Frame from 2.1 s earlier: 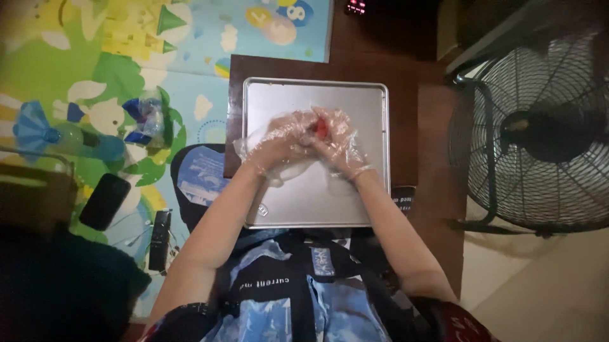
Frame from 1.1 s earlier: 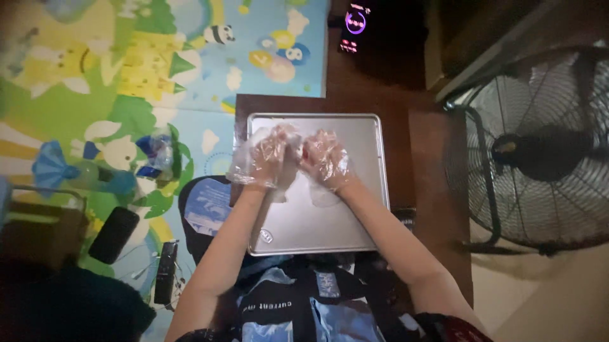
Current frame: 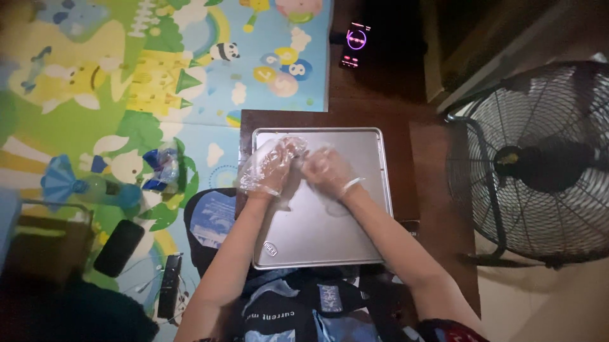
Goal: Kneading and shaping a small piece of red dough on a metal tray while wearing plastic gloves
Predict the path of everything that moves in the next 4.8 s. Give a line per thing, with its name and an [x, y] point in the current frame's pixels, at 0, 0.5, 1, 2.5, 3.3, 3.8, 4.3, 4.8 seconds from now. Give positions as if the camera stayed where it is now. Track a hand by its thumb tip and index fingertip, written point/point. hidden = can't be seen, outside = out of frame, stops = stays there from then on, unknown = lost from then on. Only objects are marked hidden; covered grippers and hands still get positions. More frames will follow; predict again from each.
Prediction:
red dough: [314, 168] [333, 183] [337, 167] [327, 185] [329, 185] [330, 178] [322, 188] [314, 169]
left hand: [284, 164]/[285, 150] [289, 167]/[293, 149] [308, 159]/[304, 148] [299, 156]/[296, 148] [294, 164]/[299, 150] [295, 157]/[299, 146] [293, 172]/[301, 150] [295, 159]/[301, 142]
right hand: [303, 167]/[312, 173] [331, 179]/[326, 163] [315, 165]/[325, 168] [303, 200]/[311, 180] [324, 192]/[336, 170] [310, 168]/[321, 168] [322, 185]/[322, 178] [300, 167]/[309, 167]

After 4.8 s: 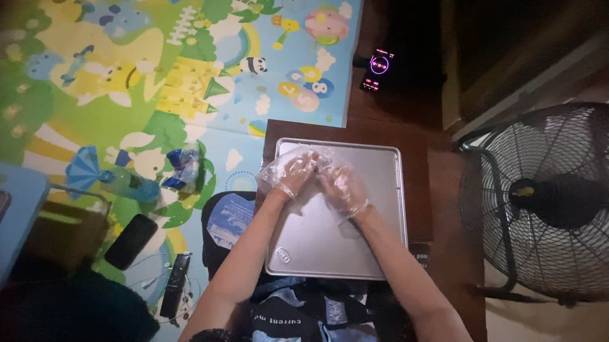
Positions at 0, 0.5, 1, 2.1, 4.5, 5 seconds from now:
red dough: [331, 181] [338, 193] [333, 183] [334, 183] [348, 190] [348, 190]
left hand: [310, 171]/[318, 156] [310, 180]/[306, 169] [309, 177]/[316, 158] [313, 173]/[316, 157] [357, 213]/[366, 199] [299, 127]/[313, 125]
right hand: [318, 178]/[326, 179] [338, 186]/[337, 171] [316, 176]/[324, 185] [322, 189]/[322, 185] [406, 148]/[396, 129] [419, 182]/[422, 173]

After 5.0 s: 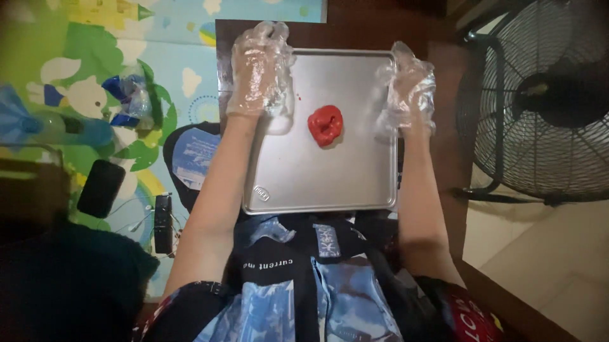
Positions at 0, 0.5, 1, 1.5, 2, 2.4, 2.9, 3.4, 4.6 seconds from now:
red dough: [325, 125] [329, 116] [330, 111] [317, 129] [332, 118] [318, 133] [314, 129] [322, 121] [321, 123]
left hand: [253, 32]/[272, 28] [295, 52]/[295, 27] [310, 79]/[319, 64] [311, 77]/[303, 78] [304, 79]/[296, 78] [319, 76]/[300, 83] [314, 73]/[295, 79] [317, 76]/[299, 83] [310, 77]/[295, 79]
right hand: [413, 91]/[418, 80] [313, 123]/[328, 104] [295, 120]/[311, 114] [293, 143]/[292, 118] [315, 97]/[315, 97] [316, 131]/[317, 119] [304, 137]/[299, 121] [311, 137]/[315, 120] [305, 126]/[305, 110]

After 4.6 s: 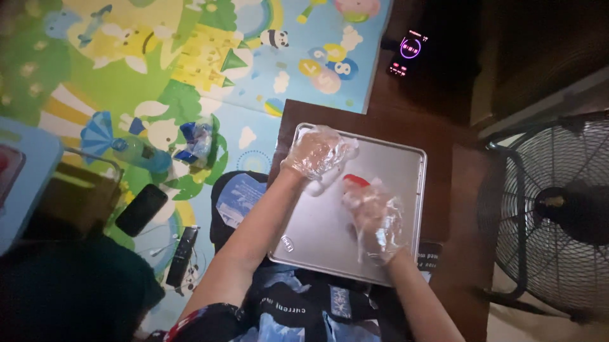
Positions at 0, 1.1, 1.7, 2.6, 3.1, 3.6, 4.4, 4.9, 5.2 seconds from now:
red dough: [357, 185] [350, 195] [369, 188] [352, 196] [350, 188] [367, 184] [366, 177] [346, 187] [346, 182]
left hand: [348, 152]/[335, 151] [342, 155]/[339, 155] [339, 152]/[334, 151] [401, 242]/[413, 217] [356, 176]/[347, 170] [343, 157]/[342, 158] [343, 162]/[343, 158] [339, 160]/[341, 154] [340, 162]/[342, 152]
right hand: [342, 187]/[342, 175] [359, 162]/[370, 152] [341, 182]/[349, 191] [385, 170]/[387, 144] [326, 194]/[332, 171] [360, 181]/[367, 164] [352, 181]/[352, 178] [320, 195]/[337, 173] [336, 172]/[338, 173]

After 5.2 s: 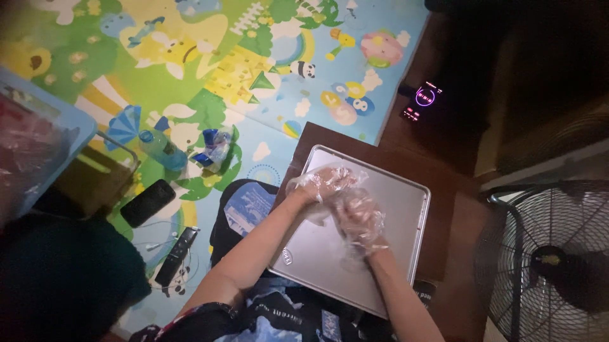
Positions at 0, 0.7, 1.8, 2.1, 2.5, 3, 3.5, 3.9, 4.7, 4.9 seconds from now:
red dough: [350, 209] [361, 213] [358, 217] [353, 216] [366, 207] [358, 206] [363, 228] [356, 217] [364, 214] [359, 205]
left hand: [347, 189]/[350, 181] [347, 185]/[348, 181] [352, 205]/[360, 189] [353, 187]/[353, 185] [360, 186]/[357, 190] [355, 180]/[353, 182] [336, 212]/[349, 183] [352, 192]/[357, 184] [334, 213]/[357, 183] [350, 193]/[357, 184]
right hand: [343, 197]/[344, 200] [348, 219]/[356, 198] [340, 220]/[350, 202] [334, 210]/[343, 206] [344, 206]/[353, 195] [337, 210]/[348, 213] [345, 231]/[347, 221] [332, 213]/[349, 212] [354, 225]/[362, 193] [333, 216]/[343, 203]

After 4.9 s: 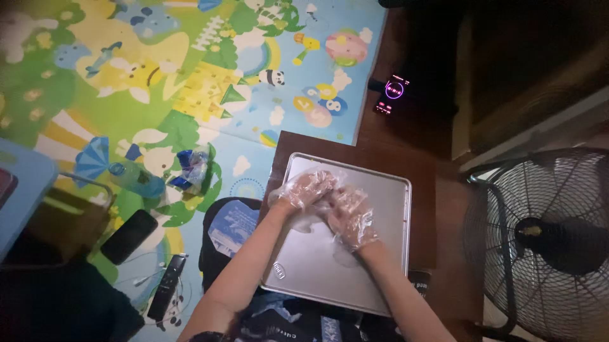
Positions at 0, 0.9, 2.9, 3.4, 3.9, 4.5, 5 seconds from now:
red dough: [340, 204] [350, 219] [348, 218] [335, 215] [340, 212] [335, 211] [351, 221]
left hand: [328, 195]/[334, 185] [330, 185]/[330, 187] [329, 213]/[344, 186] [326, 192]/[331, 178] [313, 226]/[347, 190] [329, 185]/[329, 180] [308, 228]/[343, 185]
right hand: [315, 219]/[323, 205] [322, 218]/[328, 210] [338, 183]/[337, 178] [333, 214]/[342, 199] [323, 229]/[328, 217] [319, 212]/[324, 207] [350, 258]/[361, 252]

